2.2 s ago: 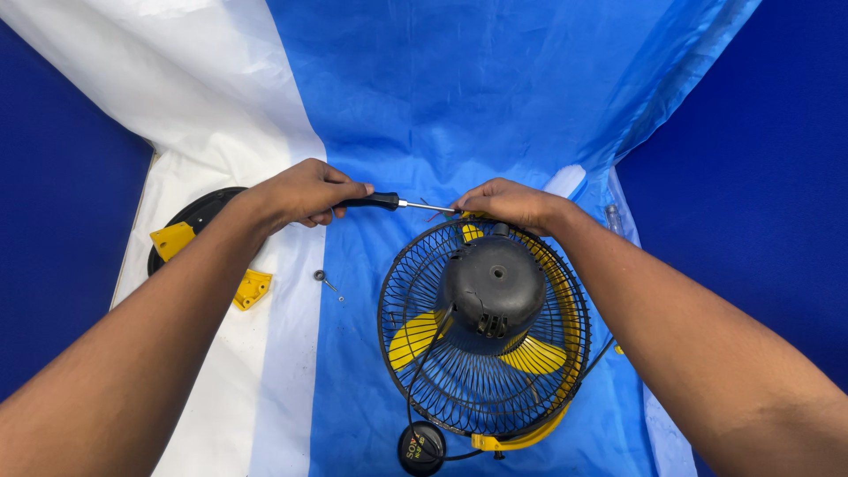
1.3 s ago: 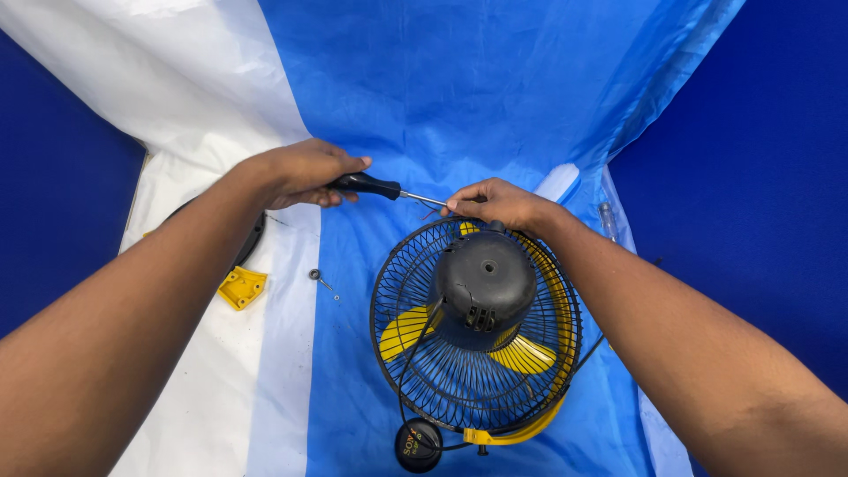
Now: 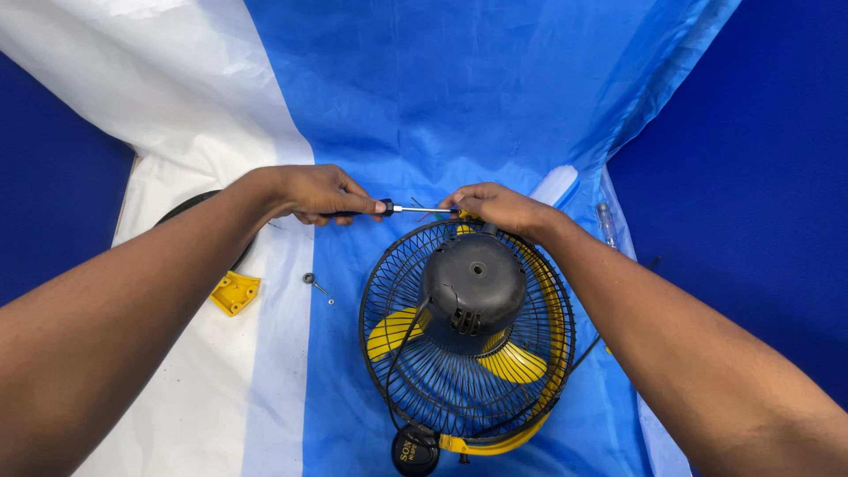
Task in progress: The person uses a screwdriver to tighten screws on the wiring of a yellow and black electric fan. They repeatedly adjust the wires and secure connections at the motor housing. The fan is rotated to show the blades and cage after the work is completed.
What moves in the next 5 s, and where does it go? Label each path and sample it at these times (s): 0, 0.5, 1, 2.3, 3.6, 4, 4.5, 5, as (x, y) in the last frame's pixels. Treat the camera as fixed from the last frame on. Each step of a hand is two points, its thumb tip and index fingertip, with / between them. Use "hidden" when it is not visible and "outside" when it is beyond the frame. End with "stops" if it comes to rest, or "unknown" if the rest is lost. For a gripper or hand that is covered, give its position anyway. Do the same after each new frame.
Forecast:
black-handled screwdriver: (379, 207) (381, 188) (377, 198) (388, 198) stops
yellow and black electric fan: (468, 327) (462, 327) (458, 328) (457, 331) stops
left hand: (382, 209)/(373, 228) (388, 181)/(372, 206) (384, 196)/(371, 218) (387, 211)/(372, 209) (382, 205)/(389, 184) (391, 207)/(395, 187) (389, 206)/(390, 188) (385, 201)/(388, 186)
right hand: (455, 199)/(441, 212) (464, 203)/(446, 204) (457, 204)/(443, 201) (457, 206)/(451, 199) (473, 209)/(453, 211) (468, 209)/(449, 204) stops

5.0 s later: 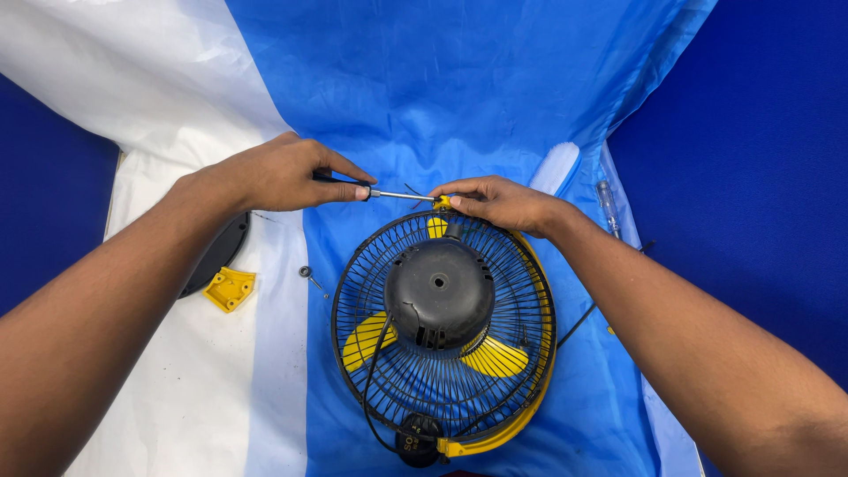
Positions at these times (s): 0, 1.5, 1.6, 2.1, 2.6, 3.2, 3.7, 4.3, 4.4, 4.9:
black-handled screwdriver: (362, 189) (355, 192) (356, 191) (367, 185) (360, 209) (363, 191) (374, 183) (369, 186) stops
left hand: (362, 200)/(366, 181) (361, 193)/(354, 197) (361, 193)/(356, 193) (352, 203)/(376, 177) (361, 187)/(347, 226) (358, 192)/(357, 194) (354, 199)/(372, 171) (358, 171)/(343, 193) (354, 185)/(347, 187) (352, 164)/(333, 202)
right hand: (450, 204)/(430, 200) (444, 203)/(425, 199) (444, 203)/(425, 199) (439, 206)/(423, 213) (433, 205)/(420, 218) (460, 205)/(433, 165) (443, 187)/(429, 196) (436, 198)/(426, 211) (437, 188)/(426, 205) (432, 202)/(427, 213)

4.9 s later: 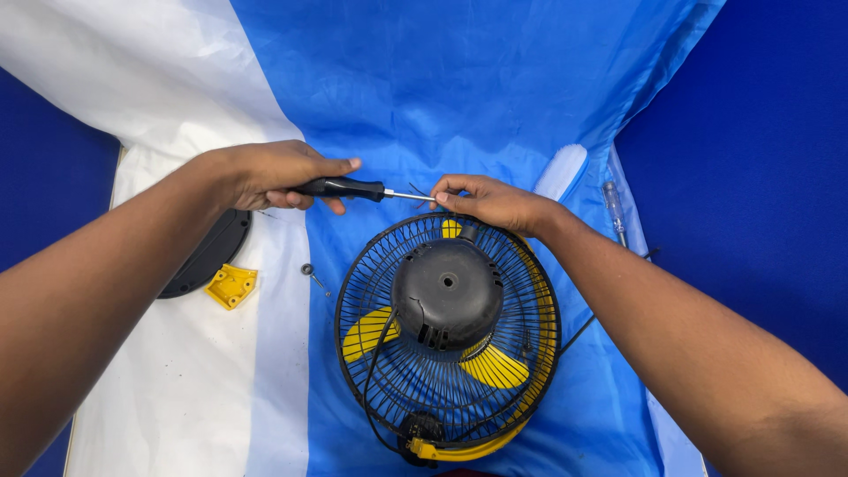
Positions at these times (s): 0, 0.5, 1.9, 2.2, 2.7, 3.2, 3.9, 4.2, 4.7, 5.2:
black-handled screwdriver: (371, 191) (372, 192) (366, 194) (332, 177) (340, 198) (371, 199) stops
left hand: (358, 163)/(339, 201) (350, 212)/(344, 183) (349, 200)/(348, 196) (315, 187)/(315, 184) (323, 206)/(325, 197) (358, 206)/(362, 191) (349, 202)/(355, 191) stops
right hand: (437, 202)/(432, 213) (448, 170)/(428, 202) (436, 205)/(426, 206) (442, 208)/(433, 216) (458, 204)/(449, 215) (456, 206)/(438, 208) stops

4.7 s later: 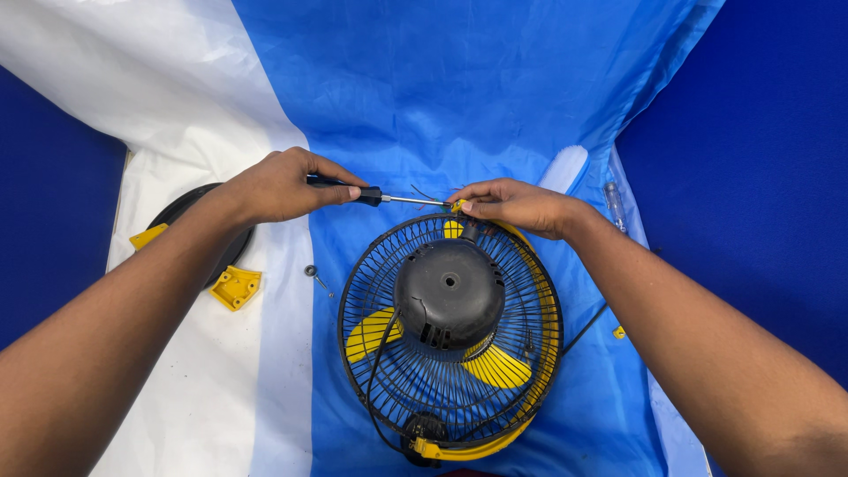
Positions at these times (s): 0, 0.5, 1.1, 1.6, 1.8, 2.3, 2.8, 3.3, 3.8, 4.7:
black-handled screwdriver: (371, 196) (373, 196) (372, 200) (369, 199) (369, 199) (370, 194) (372, 194) (378, 181) (382, 177) (375, 198)
left hand: (354, 199)/(360, 188) (357, 200)/(362, 189) (356, 201)/(364, 191) (354, 200)/(358, 192) (353, 201)/(357, 191) (356, 194)/(359, 187) (356, 195)/(359, 187) (353, 194)/(370, 169) (359, 188)/(369, 159) (375, 191)/(366, 212)

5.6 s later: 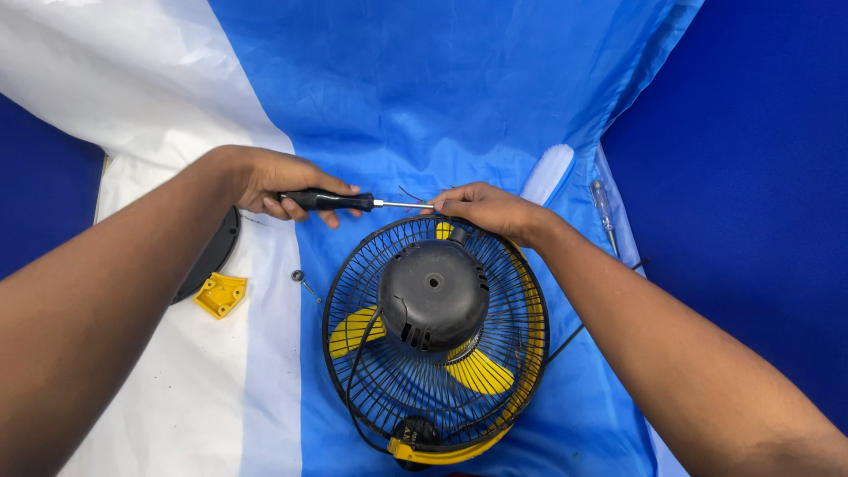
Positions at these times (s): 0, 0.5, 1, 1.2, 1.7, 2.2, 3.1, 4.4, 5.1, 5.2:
black-handled screwdriver: (360, 203) (365, 197) (373, 184) (362, 187) (359, 189) (359, 192) (358, 202) (357, 199) (349, 200) (349, 198)
left hand: (359, 189)/(350, 218) (370, 195)/(348, 212) (367, 189)/(363, 186) (352, 172)/(348, 191) (357, 178)/(344, 192) (362, 185)/(353, 197) (361, 199)/(328, 223) (354, 208)/(357, 202) (331, 186)/(332, 211) (338, 189)/(334, 207)
right hand: (439, 207)/(425, 217) (452, 169)/(431, 176) (436, 194)/(417, 212) (438, 188)/(419, 199) (438, 181)/(428, 196) (444, 203)/(437, 224) (445, 189)/(440, 218) (444, 202)/(444, 217) (442, 203)/(434, 213) (445, 204)/(434, 213)

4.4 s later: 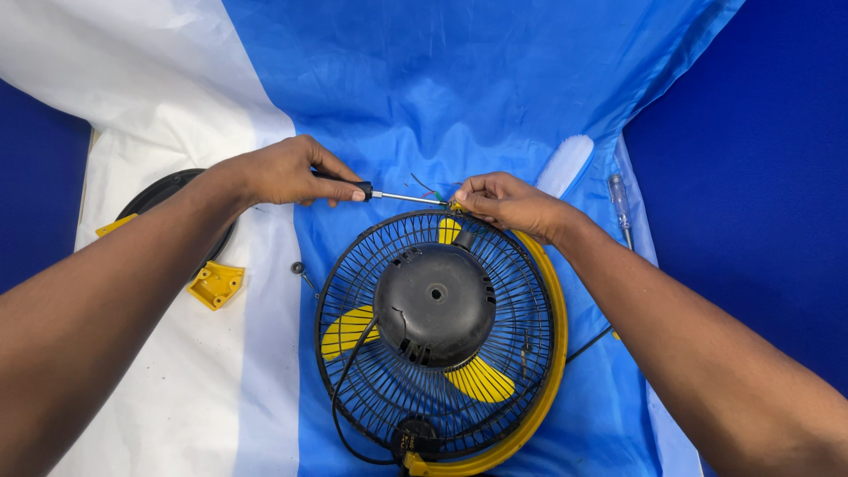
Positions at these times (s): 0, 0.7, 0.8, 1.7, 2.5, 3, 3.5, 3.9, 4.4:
black-handled screwdriver: (363, 191) (356, 192) (355, 189) (364, 202) (366, 194) (367, 194) (371, 198) (349, 205) (334, 216)
left hand: (360, 201)/(363, 193) (336, 176)/(337, 202) (344, 180)/(340, 198) (360, 211)/(364, 204) (353, 204)/(355, 194) (367, 204)/(369, 194) (363, 214)/(368, 187) (345, 218)/(345, 193) (332, 237)/(331, 225)
right hand: (455, 197)/(454, 213) (452, 198)/(443, 208) (455, 199)/(443, 207) (457, 207)/(450, 207) (458, 204)/(447, 201) (470, 208)/(453, 205) (471, 206)/(454, 203) (467, 206)/(453, 205) (493, 174)/(486, 160)

